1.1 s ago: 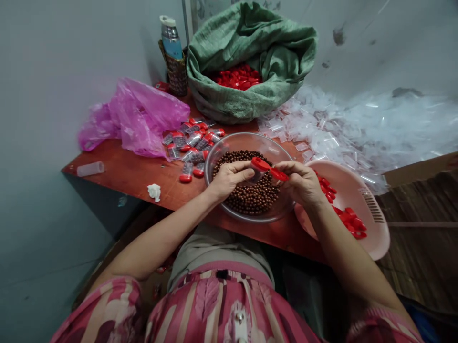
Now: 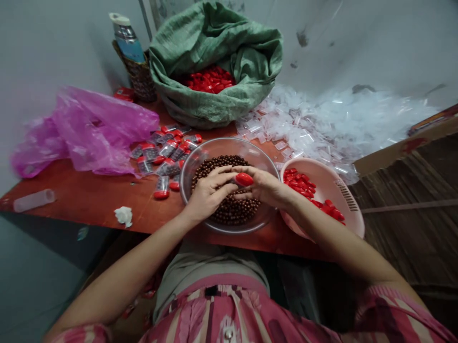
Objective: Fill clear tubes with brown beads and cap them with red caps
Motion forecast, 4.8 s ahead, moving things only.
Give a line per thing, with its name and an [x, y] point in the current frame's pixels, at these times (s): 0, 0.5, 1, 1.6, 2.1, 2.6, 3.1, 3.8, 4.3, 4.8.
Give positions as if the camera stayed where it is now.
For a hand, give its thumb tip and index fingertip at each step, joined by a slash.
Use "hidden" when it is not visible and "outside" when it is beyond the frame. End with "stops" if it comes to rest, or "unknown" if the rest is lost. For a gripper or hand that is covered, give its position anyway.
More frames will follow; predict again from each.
clear plastic tube: hidden hidden hidden [213, 185] [236, 176] [245, 183] [241, 183] [247, 185] [240, 189] [249, 187]
red plastic cap: hidden hidden hidden hidden hidden hidden hidden [290, 181] [255, 203] [262, 177]
left hand: [236, 184]/[242, 174] [180, 141]/[178, 131] [205, 161]/[205, 152] [200, 163]/[205, 154] [233, 185]/[238, 171] [242, 189]/[242, 178] [245, 184]/[241, 178] [248, 187]/[250, 180] [240, 190]/[246, 184] [245, 191]/[249, 183]
right hand: [250, 173]/[238, 169] [274, 141]/[281, 146] unknown

